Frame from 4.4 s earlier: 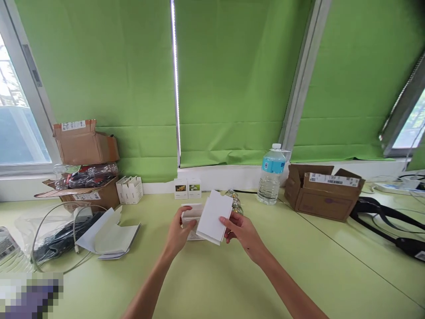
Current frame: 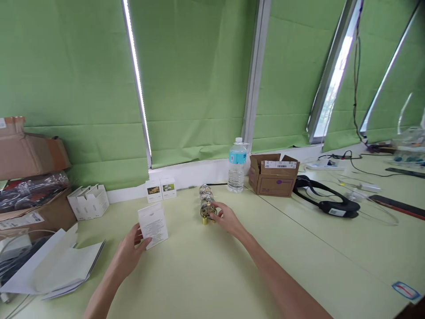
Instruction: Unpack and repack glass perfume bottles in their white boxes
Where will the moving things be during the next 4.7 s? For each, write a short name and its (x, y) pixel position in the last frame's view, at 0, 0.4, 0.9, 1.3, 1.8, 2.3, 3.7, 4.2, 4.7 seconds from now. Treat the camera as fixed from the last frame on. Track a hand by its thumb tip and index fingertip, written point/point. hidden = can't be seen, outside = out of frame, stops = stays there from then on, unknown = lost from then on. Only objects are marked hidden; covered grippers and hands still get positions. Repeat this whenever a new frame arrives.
round glass perfume bottle with gold neck: (208, 211) (208, 213) (204, 228) (190, 236) (188, 238) (188, 237) (180, 241) (180, 240) (183, 239)
small perfume spray pump: hidden hidden hidden (216, 233) (213, 230) (191, 220) hidden hidden hidden
left hand: (152, 236)/(148, 225) (147, 227)/(135, 214) (177, 240)/(178, 235) (183, 246)/(181, 233) (184, 242)/(183, 234) (183, 243)/(183, 235) (182, 245)/(184, 237) (180, 246)/(183, 236) (184, 244)/(185, 236)
right hand: (212, 214)/(211, 203) (213, 216)/(211, 210) (210, 231)/(207, 223) (198, 238)/(192, 230) (215, 237)/(213, 234) (193, 222)/(189, 219) (191, 236)/(186, 240) (188, 236)/(186, 240) (188, 225)/(189, 231)

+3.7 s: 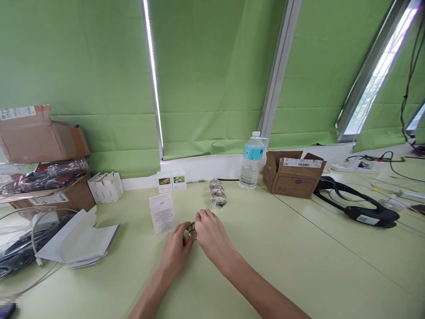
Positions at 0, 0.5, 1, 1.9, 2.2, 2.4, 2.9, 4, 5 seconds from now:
white printed perfume box: (163, 214) (163, 214) (163, 214) (163, 214) (163, 214) (163, 214) (163, 214) (166, 216) (195, 225)
round glass perfume bottle with gold neck: (191, 232) (190, 231) (193, 230) (199, 229) (196, 229) (196, 230) (195, 229) (200, 218) (196, 223)
gold perfume cap: hidden hidden hidden (211, 210) (200, 213) (198, 216) (198, 218) (206, 210) (198, 218)
left hand: (192, 236)/(194, 228) (191, 237)/(193, 227) (194, 235)/(195, 227) (193, 235)/(193, 226) (193, 234)/(193, 227) (193, 234)/(194, 227) (193, 234)/(194, 227) (162, 215)/(161, 209) (191, 232)/(189, 214)
right hand: (202, 229)/(197, 232) (199, 228)/(196, 232) (200, 217)/(200, 223) (210, 212)/(208, 207) (201, 216)/(196, 210) (200, 218)/(194, 212) (199, 216)/(195, 222) (203, 218)/(206, 217) (201, 229)/(195, 218)

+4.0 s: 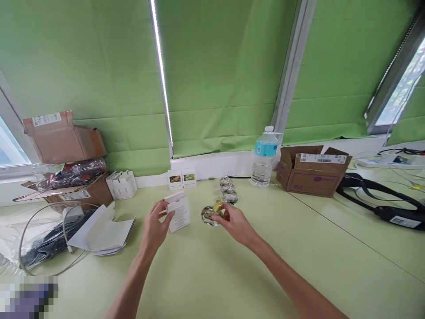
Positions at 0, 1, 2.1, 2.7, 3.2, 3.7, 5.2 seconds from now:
white printed perfume box: (178, 213) (206, 222) (206, 221) (203, 220) (204, 222) (202, 222) (201, 218)
round glass perfume bottle with gold neck: (211, 215) (208, 220) (204, 225) (203, 214) hidden hidden hidden
gold perfume cap: (218, 207) (210, 215) (208, 226) (204, 214) hidden hidden hidden
left hand: (175, 212)/(173, 206) (203, 228)/(200, 211) (203, 231)/(205, 212) (197, 222)/(196, 215) (198, 217)/(193, 212) (194, 216)/(195, 210) (197, 220)/(194, 211)
right hand: (214, 215)/(218, 214) (213, 226)/(206, 215) (211, 225)/(209, 231) (217, 213)/(209, 208) (215, 215)/(215, 196) (212, 218)/(205, 208) (210, 226)/(208, 226)

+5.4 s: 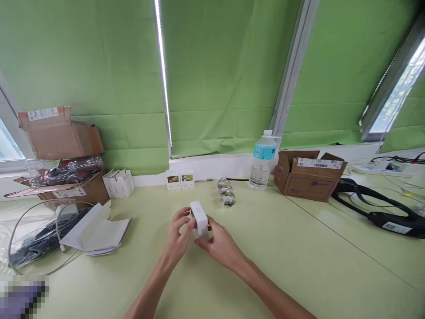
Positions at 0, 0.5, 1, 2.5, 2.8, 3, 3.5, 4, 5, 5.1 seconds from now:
white printed perfume box: (199, 221) (194, 223) (175, 197) (172, 184) stops
white printed perfume box: (126, 183) (126, 183) (126, 183) (126, 183) (148, 189) (168, 195) (191, 218) (191, 213) stops
white cardboard insert: (103, 230) (103, 230) (103, 230) (103, 230) (103, 230) (103, 230) (103, 230) (103, 230) (106, 220) (106, 218)
left hand: (194, 221)/(197, 227) (194, 226)/(191, 217) (164, 210)/(167, 217) unknown
right hand: (198, 239)/(197, 222) (203, 229)/(199, 219) (181, 201)/(181, 195) (118, 190)/(118, 188) (145, 194)/(141, 192) (158, 208)/(154, 201) (200, 227)/(194, 231) (195, 244)/(191, 250) (190, 257)/(187, 261) (190, 255)/(187, 261)

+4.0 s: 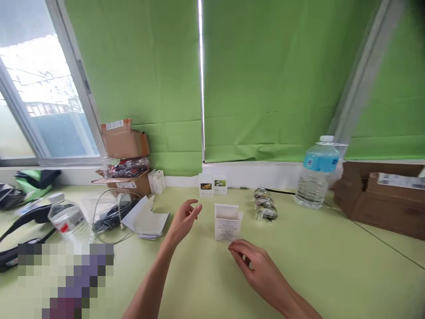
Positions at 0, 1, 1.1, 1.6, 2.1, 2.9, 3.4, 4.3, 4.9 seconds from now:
white cardboard insert: (151, 221) (153, 211) (154, 210) (209, 230) (223, 242) (223, 244) (230, 251) (251, 222) (235, 204)
left hand: (199, 210)/(199, 205) (144, 210)/(144, 203) (142, 208)/(145, 199) (184, 221)/(181, 210) (220, 254)/(218, 252) (235, 262)/(211, 222) (225, 251)/(219, 230) (225, 223)/(225, 213) (226, 224)/(219, 211)
right hand: (233, 251)/(228, 256) (227, 263)/(223, 267) (227, 261)/(223, 266) (226, 259)/(218, 245) (238, 244)/(227, 229) (233, 254)/(225, 234) (241, 256)/(233, 236) (273, 222)/(264, 215) (251, 200)/(244, 193)

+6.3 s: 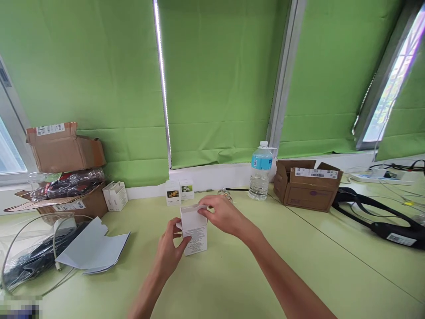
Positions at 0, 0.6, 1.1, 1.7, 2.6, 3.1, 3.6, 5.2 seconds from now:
white printed perfume box: (195, 238) (194, 236) (174, 221) stops
white cardboard insert: (193, 218) (191, 220) (172, 207) hidden hidden hidden hidden hidden
round glass perfume bottle with silver neck: (227, 210) (227, 210) (227, 210) (228, 209) (208, 236) (206, 237) (205, 239) (194, 244)
small perfume spray pump: hidden hidden hidden hidden hidden (230, 231) (211, 225) hidden
left hand: (190, 235)/(184, 223) (191, 245)/(188, 227) (173, 234)/(170, 224) (171, 227)/(164, 219) (199, 245)/(194, 231) (201, 243)/(201, 238) (200, 245)/(201, 241) (196, 248)/(200, 243)
right hand: (201, 212)/(200, 216) (200, 228)/(198, 229) (236, 200)/(235, 201) (231, 212)/(229, 205) (215, 236)/(210, 227) (234, 236)/(228, 233) (211, 226)/(208, 227) unknown

